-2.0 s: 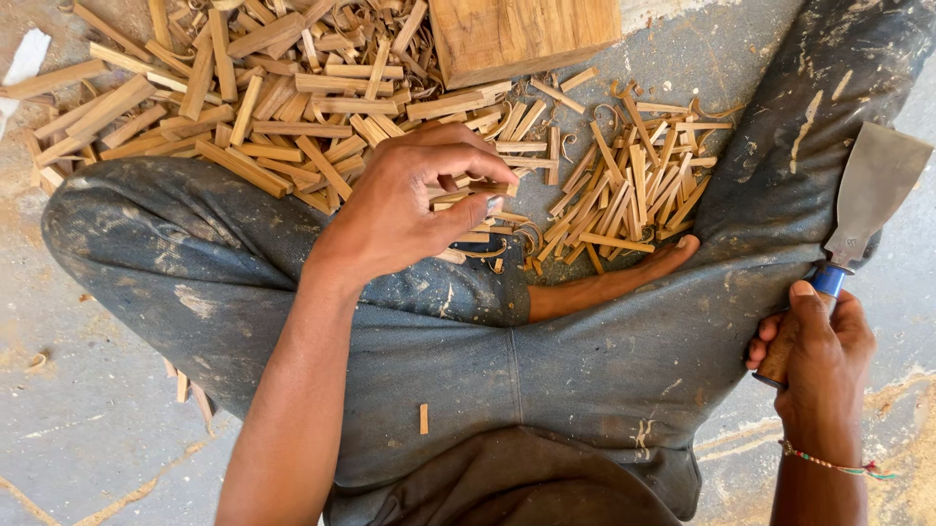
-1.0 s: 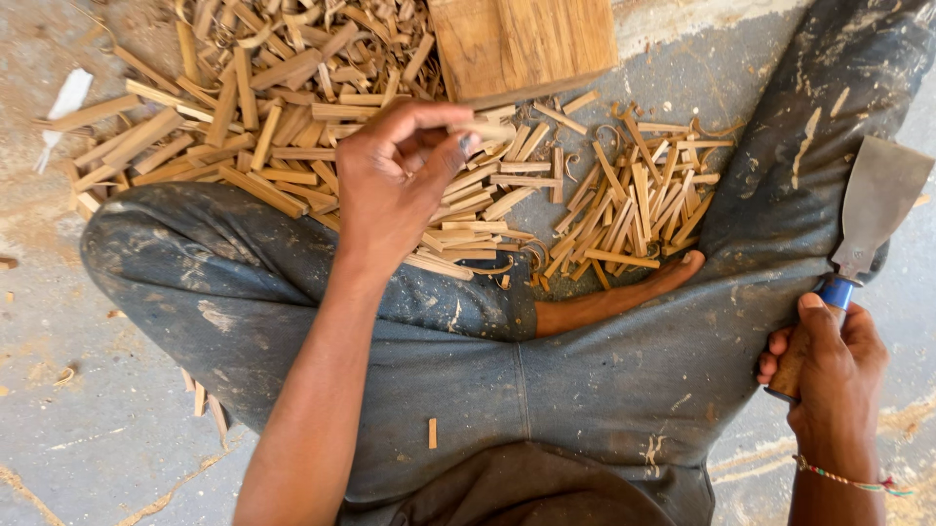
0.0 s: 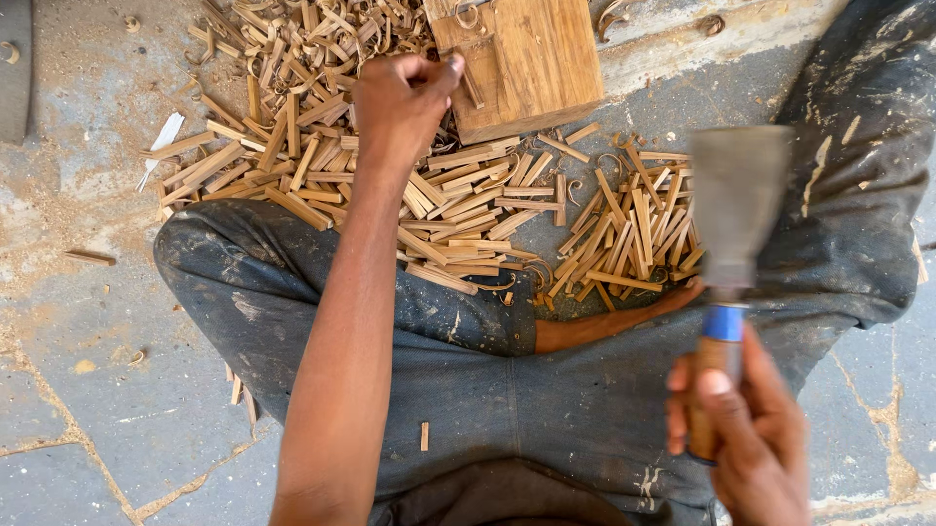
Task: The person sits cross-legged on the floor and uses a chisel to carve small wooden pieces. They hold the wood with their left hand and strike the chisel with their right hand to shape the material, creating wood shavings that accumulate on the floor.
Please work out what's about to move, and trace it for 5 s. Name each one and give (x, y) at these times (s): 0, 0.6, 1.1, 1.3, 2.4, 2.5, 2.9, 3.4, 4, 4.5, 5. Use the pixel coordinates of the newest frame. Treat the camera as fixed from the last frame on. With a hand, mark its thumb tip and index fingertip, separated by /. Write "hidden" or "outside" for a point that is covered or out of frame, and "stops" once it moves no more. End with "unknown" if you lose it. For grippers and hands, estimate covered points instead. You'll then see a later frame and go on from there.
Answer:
wide chisel with wooden handle and blue collar: (725, 292) (627, 259) (567, 261) (542, 258) (501, 236) (500, 235) (487, 202) (650, 191) (646, 277) (558, 261) (517, 241)
left hand: (451, 68)/(448, 85) (487, 111)/(485, 80) (481, 117)/(450, 57) (475, 187)/(452, 129) (489, 264)/(495, 211) (487, 261)/(494, 208) (468, 211)/(493, 160) (470, 104)/(452, 73) (461, 78)/(456, 82) (443, 101)/(444, 84) (490, 261)/(510, 219)
right hand: (712, 380)/(718, 310) (620, 342)/(611, 283) (584, 320)/(575, 276) (572, 306)/(556, 269) (534, 278)/(508, 263) (529, 278)/(504, 263) (506, 229)/(484, 226) (666, 253)/(628, 236) (653, 335)/(636, 288) (590, 306)/(561, 267) (546, 275)/(518, 249)

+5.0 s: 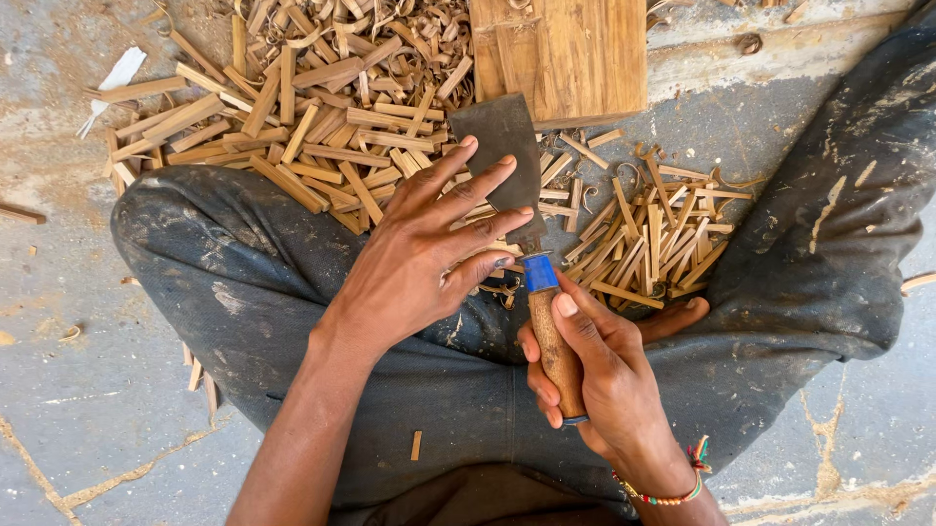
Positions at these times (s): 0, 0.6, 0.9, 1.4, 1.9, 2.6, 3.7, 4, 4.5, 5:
wide chisel with wooden handle and blue collar: (534, 253) (531, 252) (516, 183) (759, 249) (638, 285) (583, 273) (545, 208) (557, 236) (552, 243) (546, 201)
small thin wooden strip: (496, 63) (496, 63) (502, 63) (511, 63) (525, 61) (529, 54) (529, 54) (529, 54) (529, 54) (533, 47)
left hand: (502, 270)/(530, 228) (523, 281)/(543, 209) (505, 215)/(539, 153) (520, 106)/(516, 73) (511, 95)/(500, 88) (523, 191)/(516, 151) (529, 211)/(557, 157) (540, 251)/(570, 191) (530, 261)/(560, 204) (516, 200)/(558, 145)
right hand: (566, 294)/(532, 259) (556, 289)/(531, 264) (545, 226)/(509, 230) (780, 305)/(728, 268) (662, 335)/(625, 299) (615, 317)/(575, 286) (568, 233)/(533, 242) (586, 275)/(547, 251) (580, 285)/(538, 269) (566, 225)/(529, 231)

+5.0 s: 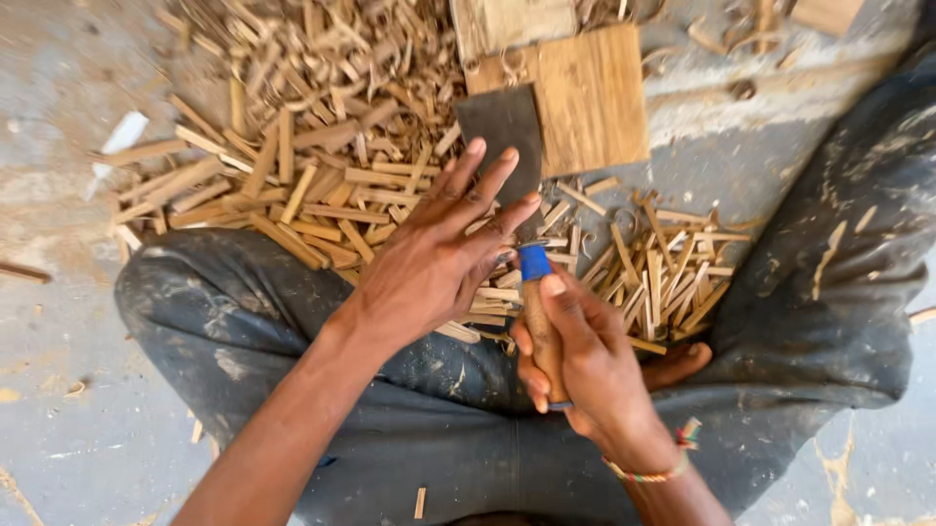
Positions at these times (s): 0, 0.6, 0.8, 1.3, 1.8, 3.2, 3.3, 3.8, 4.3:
wide chisel with wooden handle and blue collar: (531, 243) (751, 324) (739, 353) (593, 329) (560, 286) (557, 305) (542, 290) (524, 239) (640, 245)
small thin wooden strip: (513, 89) (518, 77) (526, 117) (531, 176) (525, 158) (499, 89) stops
left hand: (502, 239)/(541, 187) (513, 82)/(498, 46) (520, 124)/(521, 94) (526, 181)/(529, 119) (517, 164)/(526, 124) (495, 209)/(504, 174) (504, 261)/(521, 213) (516, 260)/(516, 177) (492, 143)/(493, 112)
right hand: (552, 270)/(516, 272) (765, 370)/(717, 329) (751, 401)/(707, 355) (610, 372)/(577, 349) (572, 327)/(544, 294) (583, 349)/(539, 319) (571, 333)/(527, 300) (554, 267)/(516, 279) (668, 297)/(612, 267)

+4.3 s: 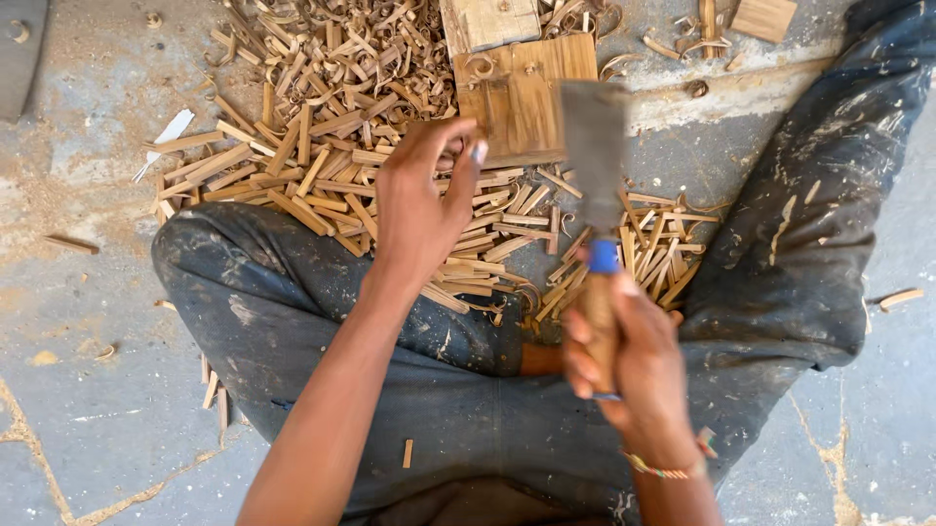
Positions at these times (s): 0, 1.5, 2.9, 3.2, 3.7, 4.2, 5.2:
wide chisel with wooden handle and blue collar: (603, 237) (815, 349) (822, 349) (828, 351) (826, 350) (839, 347) (830, 343)
small thin wooden strip: (484, 111) (530, 232) (544, 271) (500, 145) hidden hidden hidden
left hand: (476, 156)/(476, 130) (522, 248)/(525, 228) (533, 248)/(537, 230) (485, 158)/(484, 146) (587, 257)/(592, 236) (465, 197)/(464, 196) (513, 240)/(510, 221)
right hand: (628, 281)/(581, 259) (801, 365)/(786, 391) (805, 360)/(792, 390) (809, 361)/(795, 389) (809, 363)/(794, 390) (798, 363)/(797, 393) (785, 356)/(793, 390)

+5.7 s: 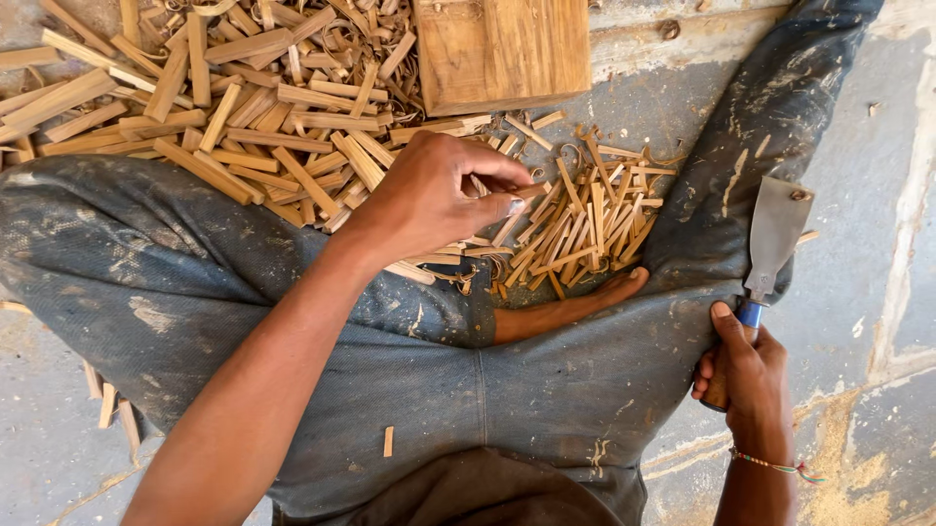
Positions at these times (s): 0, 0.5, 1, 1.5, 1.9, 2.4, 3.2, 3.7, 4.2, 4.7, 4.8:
small thin wooden strip: (524, 193) (525, 128) (486, 58) outside outside (478, 16) (511, 18) outside (460, 37) (466, 9) (459, 30)
left hand: (510, 203)/(525, 184) (516, 135)/(515, 108) (463, 7)/outside (417, 9)/outside outside (447, 30)/(449, 17) (499, 47)/outside (488, 20)/outside (473, 34)/(449, 6) (476, 13)/(448, 21) (470, 14)/(446, 19)
right hand: (718, 307)/(716, 332) (720, 305)/(718, 330) (718, 302)/(716, 332) (721, 299)/(720, 327) (724, 301)/(720, 331) (725, 302)/(723, 333) (724, 306)/(722, 338) (722, 306)/(721, 336) (722, 304)/(721, 334) (712, 318)/(716, 336) (703, 327)/(707, 335)

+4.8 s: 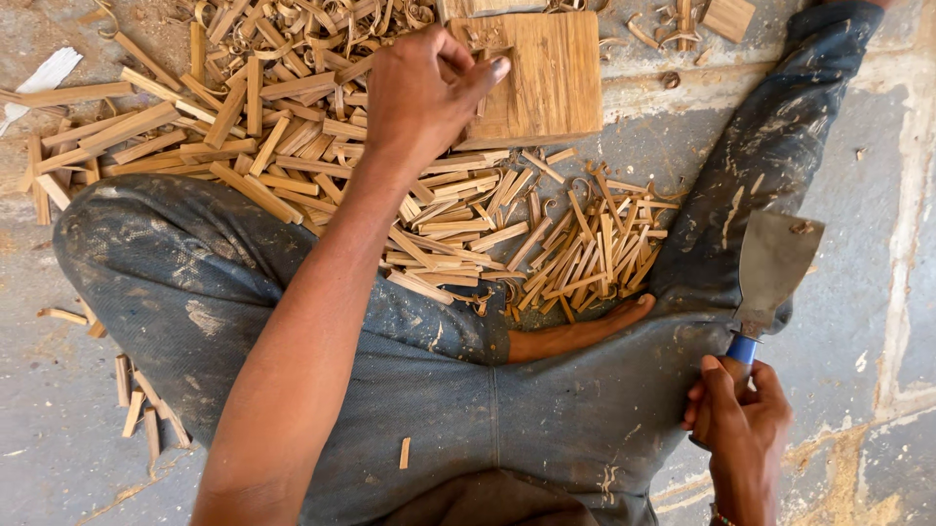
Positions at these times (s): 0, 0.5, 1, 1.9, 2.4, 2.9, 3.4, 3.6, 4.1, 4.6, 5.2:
wide chisel with wooden handle and blue collar: (747, 333) (610, 274) (514, 266) (493, 206) (623, 230) (606, 292) (550, 265) (518, 269) (499, 242) (492, 176) (658, 307)
left hand: (492, 72)/(470, 76) (467, 85)/(460, 93) (479, 234)/(495, 176) (467, 201)/(492, 155) (495, 137)/(484, 97) (472, 102)/(465, 96) (476, 136)/(468, 109) (477, 236)/(490, 193) (468, 252)/(494, 208) (461, 195)/(491, 139) (488, 69)/(477, 45)
right hand: (706, 357)/(709, 365) (597, 340)/(583, 298) (540, 303)/(502, 309) (513, 244)/(479, 255) (636, 282)/(587, 263) (623, 333)/(582, 313) (573, 311)/(531, 297) (544, 310)/(503, 301) (522, 278)/(489, 297) (518, 214)/(484, 233) (670, 342)/(629, 318)

